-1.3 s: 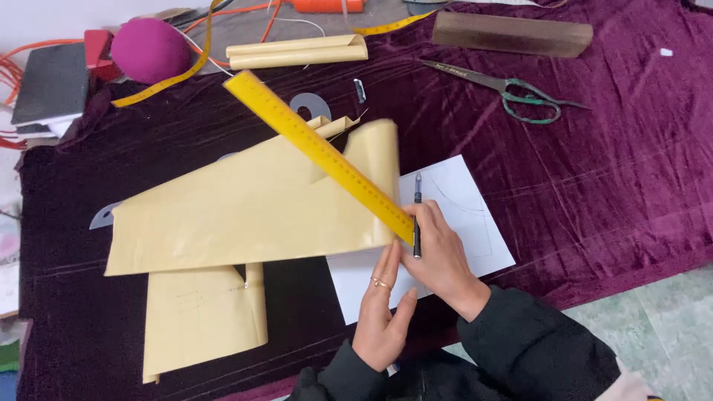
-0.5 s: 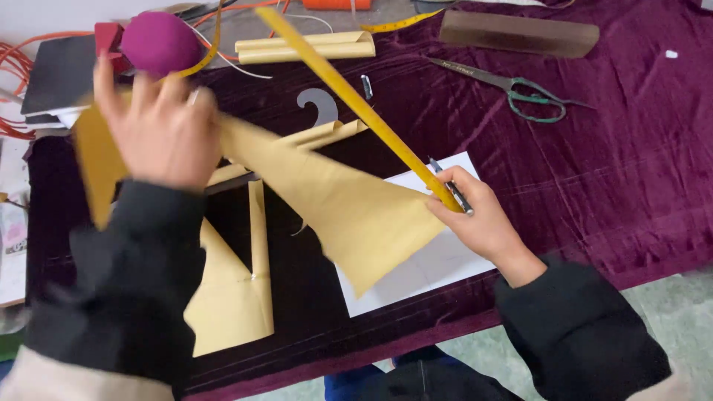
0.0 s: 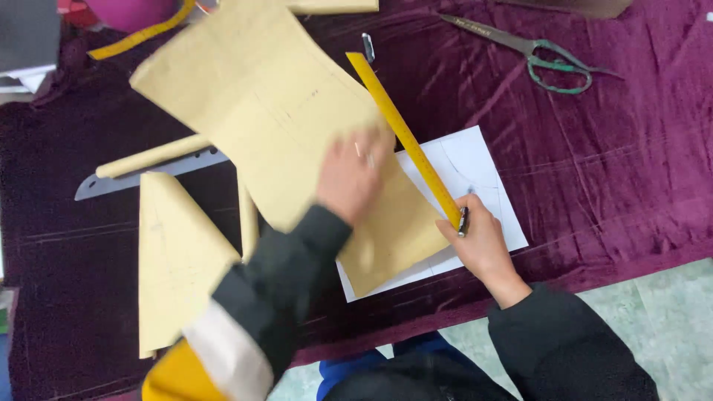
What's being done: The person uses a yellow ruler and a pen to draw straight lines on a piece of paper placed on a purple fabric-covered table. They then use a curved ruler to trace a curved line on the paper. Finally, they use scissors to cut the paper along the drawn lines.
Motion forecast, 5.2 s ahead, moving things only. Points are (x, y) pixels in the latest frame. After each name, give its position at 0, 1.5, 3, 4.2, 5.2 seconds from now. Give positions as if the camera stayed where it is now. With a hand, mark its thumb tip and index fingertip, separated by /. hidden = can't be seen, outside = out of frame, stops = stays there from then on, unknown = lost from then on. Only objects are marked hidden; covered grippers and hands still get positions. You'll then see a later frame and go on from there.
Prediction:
yellow straight ruler: (435, 184) (496, 146) (488, 180) (500, 177) (501, 182)
black pen: (466, 214) (511, 113) (497, 146) (502, 154) (489, 156)
long tan pattern piece: (295, 128) (338, 156) (347, 162) (337, 157) (337, 157)
left hand: (368, 160)/(389, 132) (448, 265)/(423, 245) (472, 259)/(435, 249) (463, 264)/(435, 253) (460, 269)/(434, 256)
right hand: (439, 221)/(452, 214) (528, 147)/(496, 128) (519, 169)/(492, 157) (516, 167)/(500, 167) (519, 183)/(502, 172)

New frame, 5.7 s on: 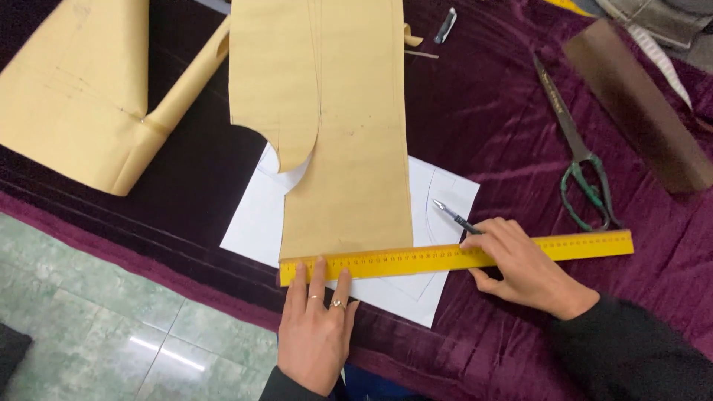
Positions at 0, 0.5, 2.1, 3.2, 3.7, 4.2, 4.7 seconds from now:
yellow straight ruler: (457, 257) (457, 259) hidden (390, 285) (385, 279) (380, 270) (380, 270)
black pen: (466, 226) (465, 227) hidden (437, 304) (427, 268) (344, 235) (248, 218)
long tan pattern piece: (329, 100) (329, 100) (321, 112) outside stops
tan pattern piece with dart and tape: (106, 106) (106, 106) (106, 106) (106, 106) (113, 68) (139, 139) (159, 197)
left hand: (356, 301)/(344, 272) (356, 305)/(343, 275) outside outside (203, 125)/(210, 59) (197, 128)/(241, 85) (226, 188)/(242, 159)

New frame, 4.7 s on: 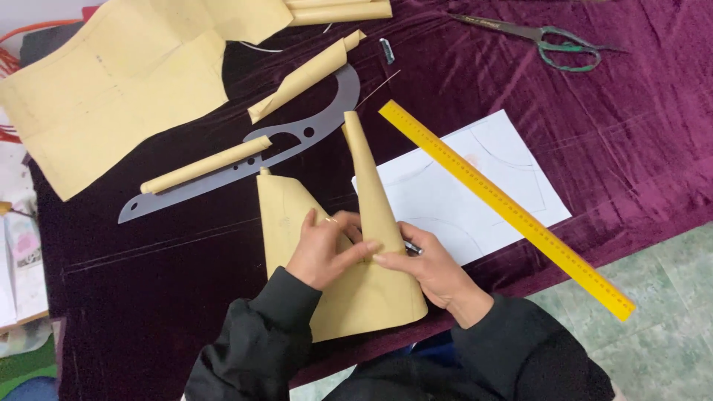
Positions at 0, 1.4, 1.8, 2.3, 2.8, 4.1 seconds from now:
black pen: (410, 246) (459, 178) (439, 165) (451, 162) (441, 159) (526, 193)
tan pattern piece with dart and tape: (351, 284) (319, 280) (320, 255) (329, 229) (331, 227) (327, 222)
left hand: (377, 245)/(363, 225) (289, 272)/(273, 266) (410, 245)/(413, 206) (411, 249)/(419, 192) (418, 252)/(428, 191) (418, 246)/(429, 190)
right hand: (371, 263)/(373, 235) (441, 210)/(443, 199) (442, 198)/(438, 190) (444, 197)/(442, 180) (442, 193)/(437, 179) (512, 218)/(513, 213)

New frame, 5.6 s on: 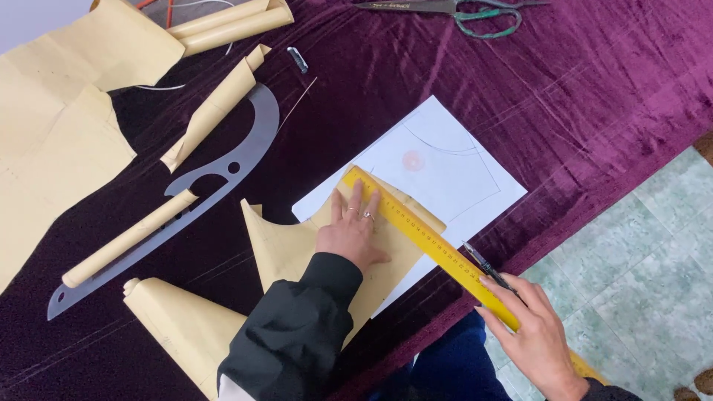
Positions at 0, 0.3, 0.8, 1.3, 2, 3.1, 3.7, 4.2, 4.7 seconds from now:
yellow straight ruler: (474, 278) (472, 278) (473, 274) (473, 267) (476, 269) (471, 260) (501, 169) (489, 130) (495, 130)
black pen: (490, 271) (486, 266) (486, 259) (493, 258) (496, 257) (533, 270) (548, 161) (528, 105) outside
tan pattern piece with dart and tape: (278, 267) (277, 267) (281, 269) (283, 270) (284, 273) (281, 272) (295, 290) (309, 302) (298, 302)
left hand: (390, 256)/(376, 191) (388, 256)/(374, 189) (390, 255)/(375, 189) (391, 256)/(375, 189) (392, 257)/(377, 188) (392, 252)/(380, 187) (386, 251)/(396, 209) (406, 249)/(404, 208) (394, 247)/(397, 208)
right hand: (482, 309)/(485, 279) (478, 302)/(478, 275) (479, 297)/(478, 269) (482, 293)/(481, 267) (484, 291)/(486, 267) (526, 303)/(520, 280) (545, 205)/(537, 176) (529, 146)/(518, 116) outside

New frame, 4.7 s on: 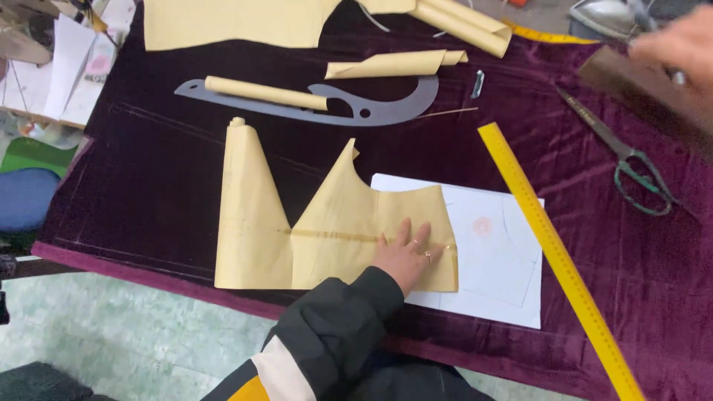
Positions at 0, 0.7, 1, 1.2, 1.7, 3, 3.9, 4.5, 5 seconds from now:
black pen: (657, 42) (448, 245) (448, 247) (446, 248) (446, 249) (448, 247) (446, 245) (436, 246) (429, 241)
tan pattern piece with dart and tape: (317, 236) (317, 236) (321, 238) (322, 240) (327, 242) (327, 240) (333, 258) stops
left hand: (411, 268)/(439, 247) (382, 248)/(402, 233) (347, 153)/(372, 141) (334, 154)/(357, 157) (350, 162)/(350, 156) (320, 121)/(340, 106) (368, 186)/(378, 174) (355, 180)/(367, 162) (361, 187)/(369, 170)
right hand: (616, 84)/(637, 71) (427, 270)/(419, 249) (423, 272)/(419, 250) (421, 274)/(418, 250) (421, 275)/(417, 252) (423, 268)/(419, 250) (418, 268)/(418, 246) (406, 277)/(412, 252) (398, 275)/(406, 245)

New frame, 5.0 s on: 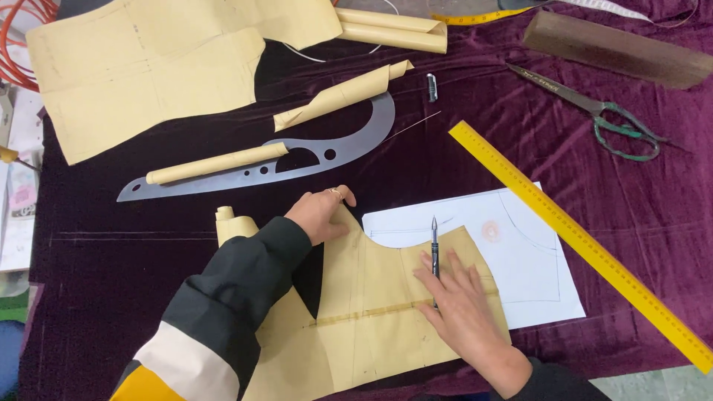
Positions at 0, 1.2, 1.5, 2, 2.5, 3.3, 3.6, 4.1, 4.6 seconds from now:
black pen: (436, 258) (397, 278) (396, 279) (394, 274) (390, 271) (390, 270) (390, 272) (428, 282) (481, 267)
tan pattern piece with dart and tape: (345, 317) (346, 315) (345, 315) (345, 318) (343, 316) (359, 310) (365, 309) (376, 314) (318, 315)
translucent French curve ruler: (292, 172) (307, 162) (303, 162) (287, 164) (263, 166) (435, 240) (433, 248) (461, 255) (446, 236)
left hand: (347, 228)/(349, 207) (320, 170)/(320, 137) (319, 157)/(320, 150) unknown
right hand: (418, 306)/(415, 271) (427, 319)/(384, 299) (422, 317)/(384, 300) (412, 316)/(386, 304) (405, 315)/(383, 299) (412, 308)/(385, 298) (410, 311)/(387, 300) (420, 311)/(411, 298) (458, 272)/(456, 279)

